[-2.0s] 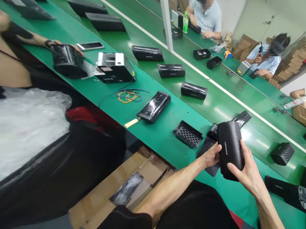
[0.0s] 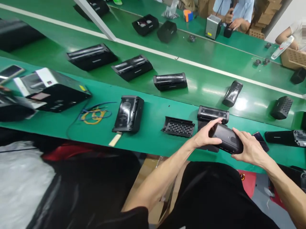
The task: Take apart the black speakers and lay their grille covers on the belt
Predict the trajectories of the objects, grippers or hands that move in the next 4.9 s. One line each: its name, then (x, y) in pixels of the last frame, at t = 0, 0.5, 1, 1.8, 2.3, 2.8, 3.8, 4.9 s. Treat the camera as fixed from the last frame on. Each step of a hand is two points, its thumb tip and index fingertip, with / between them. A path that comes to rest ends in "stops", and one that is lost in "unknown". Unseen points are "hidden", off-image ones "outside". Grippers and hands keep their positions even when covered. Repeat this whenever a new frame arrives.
black speaker with perforated grille: (226, 139) (231, 145) (230, 149) (233, 151) (258, 105) (260, 102) stops
black perforated grille cover: (178, 127) (178, 127) (178, 127) (178, 127) (178, 127) (176, 130) (198, 148) (216, 145)
black mesh cloth sheet: (207, 135) (207, 135) (207, 135) (207, 135) (207, 135) (207, 135) (230, 148) (216, 145)
left hand: (217, 143)/(218, 119) (211, 155)/(211, 136) (211, 159)/(210, 141) (217, 153)/(214, 138) (173, 117)/(169, 119) (171, 127)/(163, 130) (187, 143)/(187, 143) (206, 139)/(207, 135)
right hand: (234, 155)/(233, 130) (240, 164)/(242, 147) (238, 165)/(238, 150) (243, 161)/(237, 157) (264, 120)/(259, 120) unknown

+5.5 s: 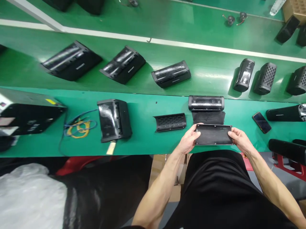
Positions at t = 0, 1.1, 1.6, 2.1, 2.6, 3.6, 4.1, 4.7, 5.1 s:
black speaker: (244, 75) (244, 75) (244, 75) (239, 68) (234, 62) (212, 118) (213, 107) (232, 116) (237, 117)
black perforated grille cover: (214, 134) (215, 133) (214, 137) (203, 125) (202, 111) (211, 115) (208, 108) hidden hidden
black mesh cloth sheet: (214, 135) (215, 134) (213, 139) (201, 130) (203, 114) hidden hidden hidden hidden
left hand: (202, 133)/(203, 124) (202, 132)/(204, 121) (201, 116)/(213, 124) (194, 115)/(210, 121) (187, 104)/(210, 104) (202, 120)/(213, 107) (207, 113)/(211, 102) (201, 117)/(199, 76) (203, 123)/(205, 85)
right hand: (228, 132)/(229, 134) (230, 128)/(229, 131) (229, 125)/(229, 129) unknown

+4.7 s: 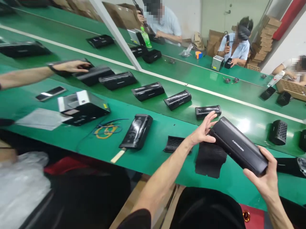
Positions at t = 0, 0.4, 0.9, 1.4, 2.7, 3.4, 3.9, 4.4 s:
black speaker: (238, 146) (241, 148) (235, 151) (231, 162) (258, 124) stops
black perforated grille cover: (175, 144) (175, 144) (175, 144) (175, 144) (179, 147) (187, 163) (201, 165) (217, 168)
black mesh cloth sheet: (210, 160) (210, 160) (210, 160) (210, 160) (210, 160) (230, 173) (213, 168) (216, 168)
left hand: (216, 142)/(218, 115) (218, 146)/(222, 121) (221, 156)/(219, 133) (215, 158)/(214, 142) (173, 142)/(165, 143) (177, 154)/(176, 154) unknown
right hand: (243, 167)/(260, 150) (255, 171)/(272, 147) (243, 169)/(244, 144) (242, 174)/(247, 159) (241, 152)/(244, 157) (231, 172)/(231, 171) (224, 161)/(227, 165) (229, 166)/(236, 178)

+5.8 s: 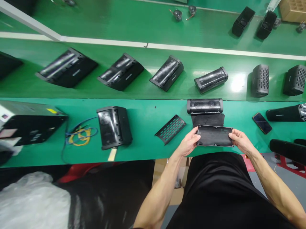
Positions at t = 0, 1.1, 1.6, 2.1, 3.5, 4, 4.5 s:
black speaker: (211, 80) (211, 80) (226, 75) (250, 68) (202, 115) (227, 114) (222, 120)
black perforated grille cover: (215, 136) (213, 137) (189, 122) (187, 121) (193, 124) hidden hidden
black mesh cloth sheet: (215, 137) (213, 137) (189, 122) (187, 122) hidden hidden hidden
left hand: (202, 136)/(202, 126) (197, 117)/(210, 127) (177, 115)/(201, 123) (171, 120)/(201, 115) (199, 124)/(202, 116) unknown
right hand: (228, 134)/(232, 137) (225, 125)/(228, 128) unknown

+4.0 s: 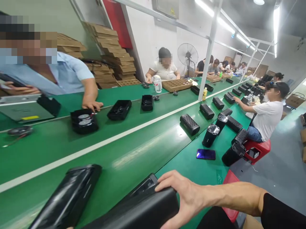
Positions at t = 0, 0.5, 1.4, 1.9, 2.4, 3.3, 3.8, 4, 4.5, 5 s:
black speaker: (134, 210) (132, 223) outside outside outside (185, 214) (172, 154) (172, 135) (181, 131) (181, 131)
black perforated grille cover: hidden hidden hidden hidden hidden (184, 212) (173, 152) (173, 133) (182, 129) (182, 129)
black mesh cloth sheet: (148, 226) (148, 226) (148, 226) (148, 226) (148, 226) (148, 226) (148, 226) (148, 226) (148, 226) outside
right hand: outside/(153, 190) outside/(153, 181) outside/(200, 200) outside/(201, 204) outside/(201, 200) (199, 197)/(197, 189) (184, 150)/(184, 153) (179, 135)/(180, 139) (184, 211)/(191, 203) (190, 206)/(193, 203)

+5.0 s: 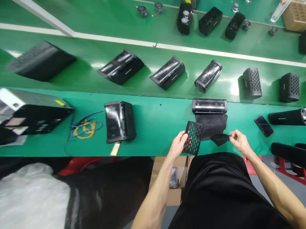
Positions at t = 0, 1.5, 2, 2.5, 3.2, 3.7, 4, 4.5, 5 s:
black perforated grille cover: (193, 137) (214, 133) (220, 135) (243, 127) (219, 132) stops
black mesh cloth sheet: (220, 139) (214, 137) (210, 137) (227, 131) (218, 132) stops
left hand: (188, 133)/(189, 133) (204, 132)/(200, 127) unknown
right hand: (229, 137)/(231, 139) (225, 132)/(227, 131) (223, 136)/(227, 134) (244, 128)/(244, 127) (231, 132)/(232, 130) (230, 129)/(232, 131) (229, 128)/(233, 131) (226, 132)/(231, 133) (228, 130)/(230, 131)

